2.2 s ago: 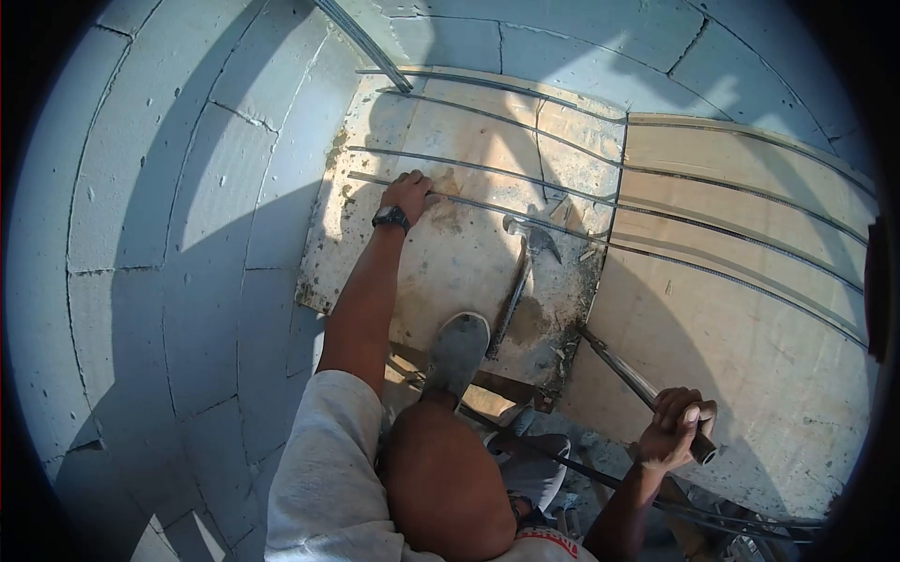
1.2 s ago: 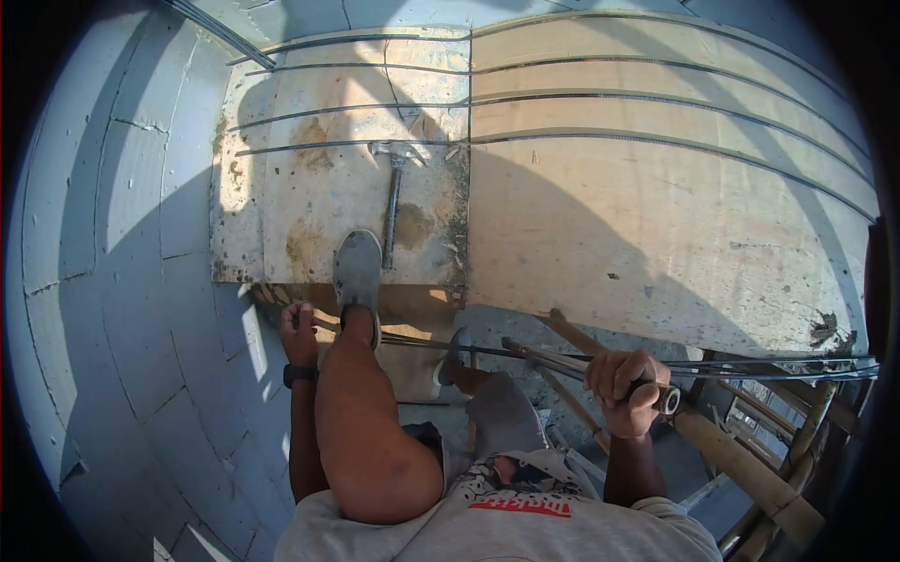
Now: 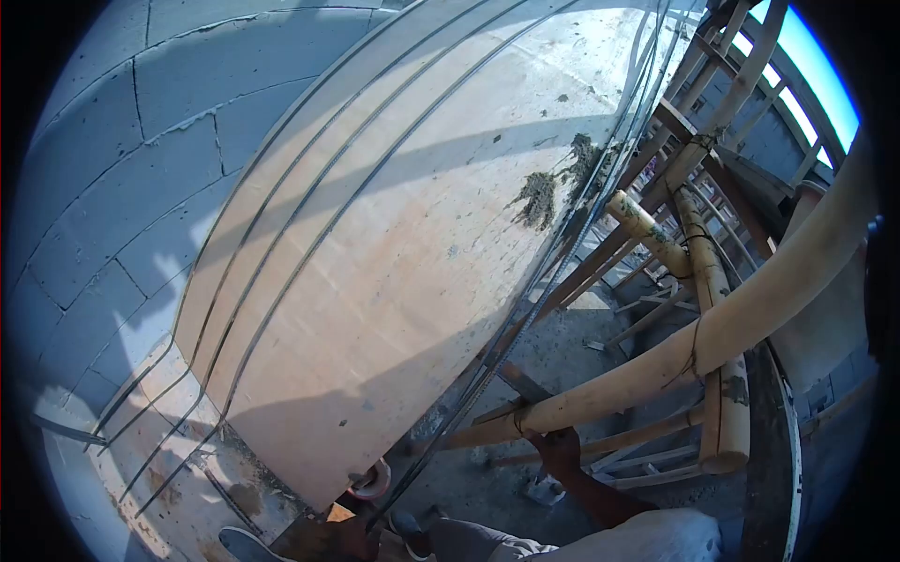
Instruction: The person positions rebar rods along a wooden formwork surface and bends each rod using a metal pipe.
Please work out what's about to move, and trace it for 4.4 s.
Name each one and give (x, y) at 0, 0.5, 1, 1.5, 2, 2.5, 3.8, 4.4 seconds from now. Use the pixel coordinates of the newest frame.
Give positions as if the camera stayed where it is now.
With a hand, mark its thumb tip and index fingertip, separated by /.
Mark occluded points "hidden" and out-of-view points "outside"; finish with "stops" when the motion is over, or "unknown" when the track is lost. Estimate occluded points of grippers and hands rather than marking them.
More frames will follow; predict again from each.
metal pipe rebar bender: hidden hidden hidden hidden (537, 485) outside hidden (154, 541)
long steel rebar rod: (509, 337) (507, 328) (511, 304) (423, 398) (305, 445) (268, 457) (284, 437) (217, 472)
left hand: (380, 529)/(373, 519) (366, 533)/(359, 528) (329, 525)/(322, 521) (279, 561)/outside (232, 544)/(227, 546) (228, 519)/(226, 522) outside outside
right hand: (527, 434)/(541, 419) (527, 435)/(542, 417) (527, 436)/(548, 412) (532, 431)/(544, 417) (528, 432)/(537, 433) (237, 527)/(286, 525) unknown

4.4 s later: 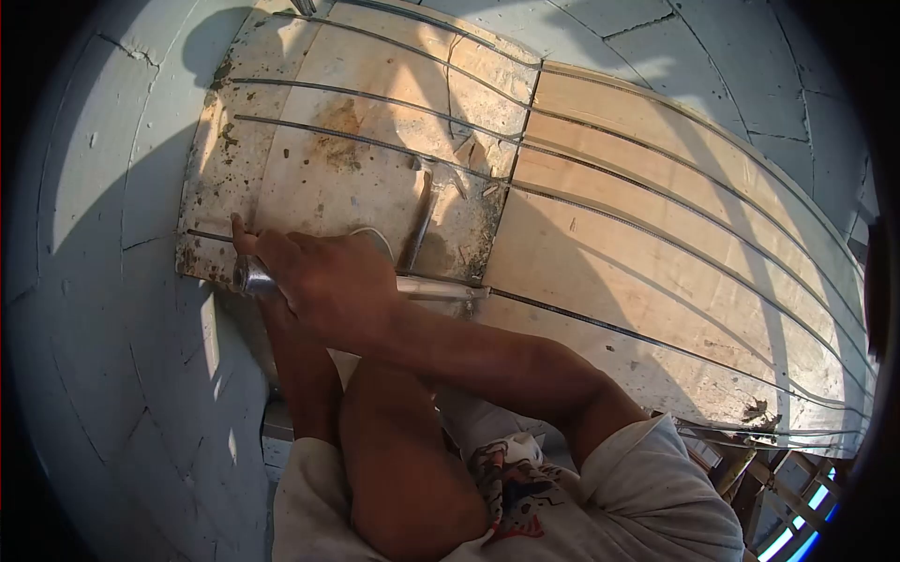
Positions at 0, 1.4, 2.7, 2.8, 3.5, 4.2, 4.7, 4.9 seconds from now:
metal pipe rebar bender: (366, 285) (426, 224) (483, 163) (490, 175) (468, 199) (432, 207) (434, 254) (436, 269)
claw hammer: (423, 211) (423, 211) (423, 211) (423, 211) (423, 211) (419, 239) (424, 283) (425, 291)
long steel rebar rod: (584, 318) (582, 292) (611, 263) (619, 269) (603, 261) (585, 234) (583, 244) (580, 249)
right hand: (268, 289)/(277, 254) (344, 211)/(355, 181) (414, 135)/(430, 118) (405, 143)/(420, 126) (407, 189)/(417, 179) (412, 220)/(433, 216) (420, 270)/(429, 260) (425, 286)/(433, 275)

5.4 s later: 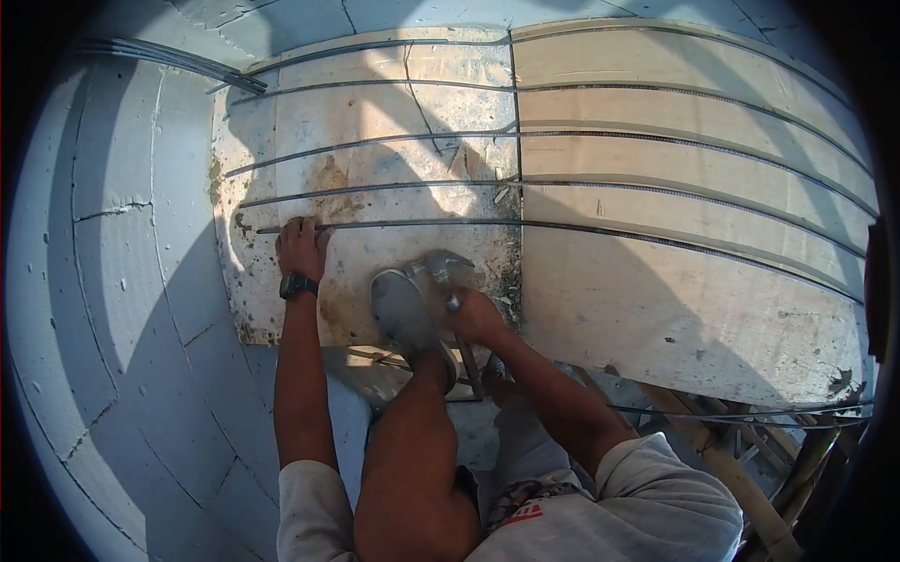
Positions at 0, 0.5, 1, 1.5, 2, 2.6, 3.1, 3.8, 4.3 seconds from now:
metal pipe rebar bender: (456, 301) (456, 300) (472, 287) (503, 316) (596, 404) (648, 476) (656, 494) (645, 469) (644, 468)
claw hammer: (457, 316) (458, 312) (470, 298) (461, 296) (461, 291) (461, 291) (449, 274) (503, 381) (583, 417)
long steel rebar rod: (612, 233) (601, 228) (602, 226) (612, 230) (619, 203) stops
left hand: (329, 232)/(314, 221) (325, 234)/(309, 226) (324, 240)/(308, 231) (327, 243)/(314, 231) (392, 284)/(371, 258) (472, 378)/(464, 353) (498, 367)/(491, 346) (545, 445)/(538, 443) (591, 464)/(581, 450)
right hand: (440, 316)/(449, 295) (445, 317)/(452, 299) (453, 307)/(464, 299) (476, 313)/(480, 302) (634, 388)/(614, 374) (713, 494)/(685, 475) (703, 498)/(681, 482) (631, 465)/(629, 464) (634, 461)/(633, 461)

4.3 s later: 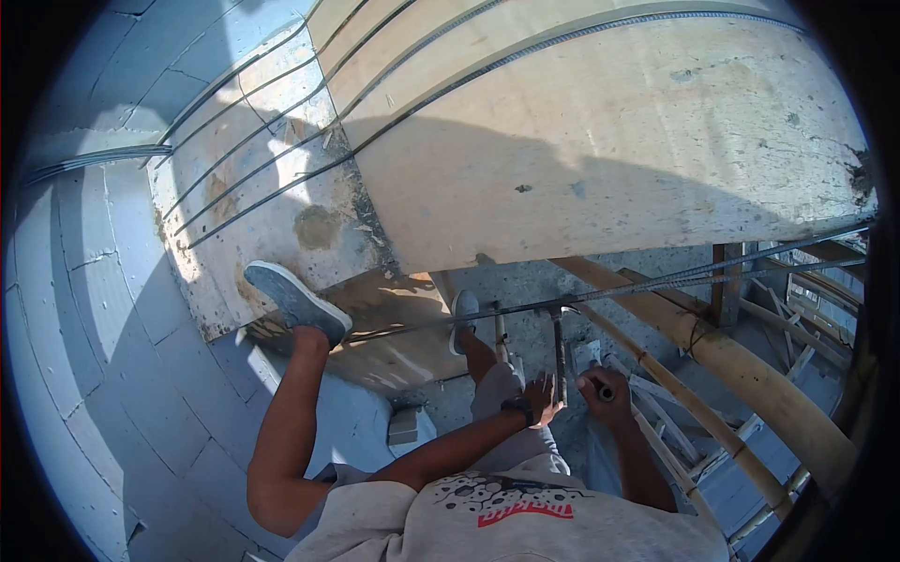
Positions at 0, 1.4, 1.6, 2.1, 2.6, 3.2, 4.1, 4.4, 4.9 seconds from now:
metal pipe rebar bender: (602, 389) (738, 446) (764, 393) (663, 468) outside (111, 434) (127, 372) (141, 370) (179, 353)
claw hammer: (558, 348) (558, 299) (558, 299) (558, 299) hidden hidden hidden hidden hidden
long steel rebar rod: hidden (679, 234) (688, 194) (598, 195) (472, 195) (412, 243) (656, 159) (599, 166) (374, 236)
left hand: (558, 400)/(545, 384) (398, 352)/(383, 347) (359, 340)/(341, 341) (291, 370)/(280, 370) (300, 295)/(296, 300) (292, 301)/(284, 298) (250, 326)/(251, 316) (242, 330)/(244, 320) (206, 341)/(213, 336)
right hand: (579, 381)/(583, 383) (772, 420)/(772, 370) (759, 402)/(776, 349) (655, 462)/(634, 400) outside (64, 449)/(83, 399) (125, 396)/(133, 372) (139, 387)/(144, 367) (172, 381)/(164, 373)

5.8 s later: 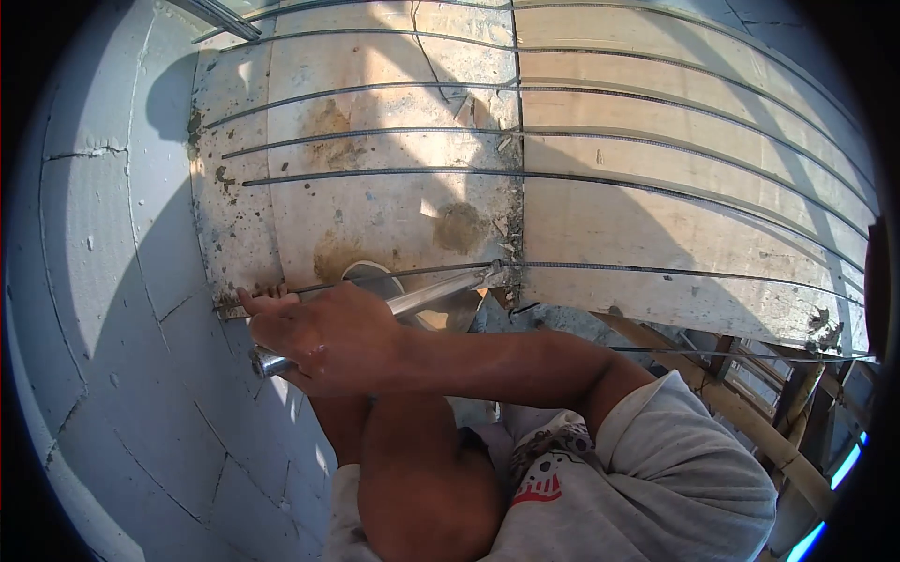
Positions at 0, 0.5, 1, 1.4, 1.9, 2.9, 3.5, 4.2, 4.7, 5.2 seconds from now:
metal pipe rebar bender: (394, 308) (422, 267) (466, 251) (452, 261) (444, 273) (449, 210) (443, 207) (451, 184) (548, 162) (619, 181)
long steel rebar rod: (605, 267) (612, 228) (618, 241) (616, 236) (624, 240) (631, 215) (619, 218) (618, 199) (662, 212) (603, 211)
left hand: (236, 296)/(257, 308) (249, 238)/(270, 254) (253, 251)/(269, 265) (251, 250)/(266, 264) (242, 252)/(260, 266) (244, 205)/(270, 223) (256, 212)/(271, 213) (271, 213)/(277, 241) (291, 192)/(280, 206) (284, 181)/(279, 189)
right hand: (289, 364)/(274, 334) (343, 316)/(328, 299) (352, 295)/(340, 257) (353, 305)/(324, 277) (340, 319)/(328, 302) (352, 225)/(354, 210) (345, 220)/(347, 202) (353, 193)/(368, 182) (555, 135)/(567, 158) (678, 173)/(668, 194)

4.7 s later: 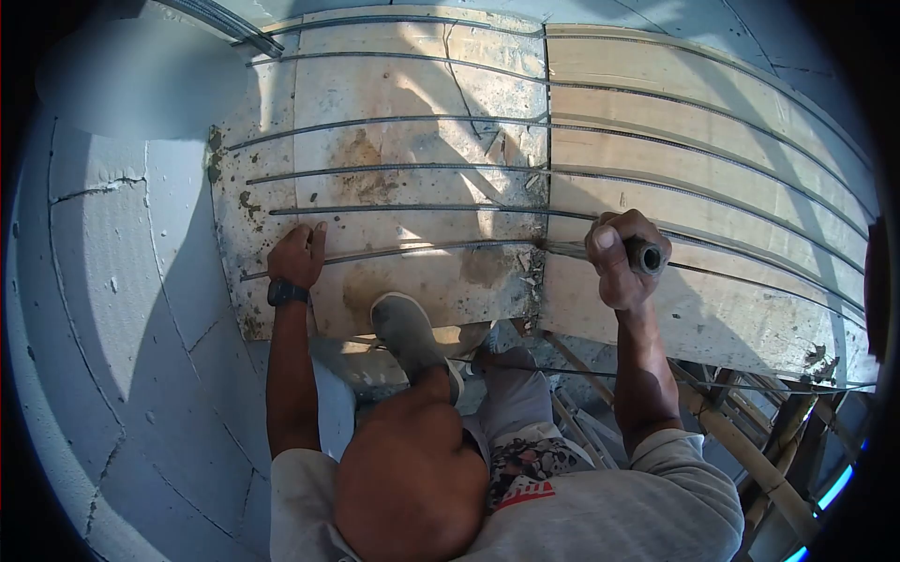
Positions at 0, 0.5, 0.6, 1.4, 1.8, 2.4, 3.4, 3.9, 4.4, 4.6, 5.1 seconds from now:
metal pipe rebar bender: (591, 251) (647, 261) (644, 256) (636, 273) (638, 270) (640, 272) (556, 273) (485, 276) (490, 298) (482, 287) (653, 266)
long steel rebar rod: (678, 266) (622, 253) (623, 253) (639, 248) (640, 249) (640, 248) (642, 252) (630, 270) (640, 292) (640, 272) (642, 246)
left hand: (322, 227)/(310, 238) (313, 214)/(308, 221) (311, 217)/(307, 223) (321, 244)/(301, 241) (332, 272)/(303, 275) (336, 265)/(311, 269) (351, 281)/(326, 284) (346, 322)/(322, 326) (399, 365)/(356, 363) (338, 336)/(309, 343) (323, 310)/(298, 323)
right hand: (600, 228)/(607, 247) (701, 259)/(689, 273) (705, 256)/(693, 269) (666, 289)/(666, 300) (657, 286)/(663, 297) (663, 311)/(666, 309) (487, 326)/(494, 303) (393, 303)/(396, 275) (395, 298)/(405, 283) (385, 321)/(385, 295) (737, 317)/(706, 294)

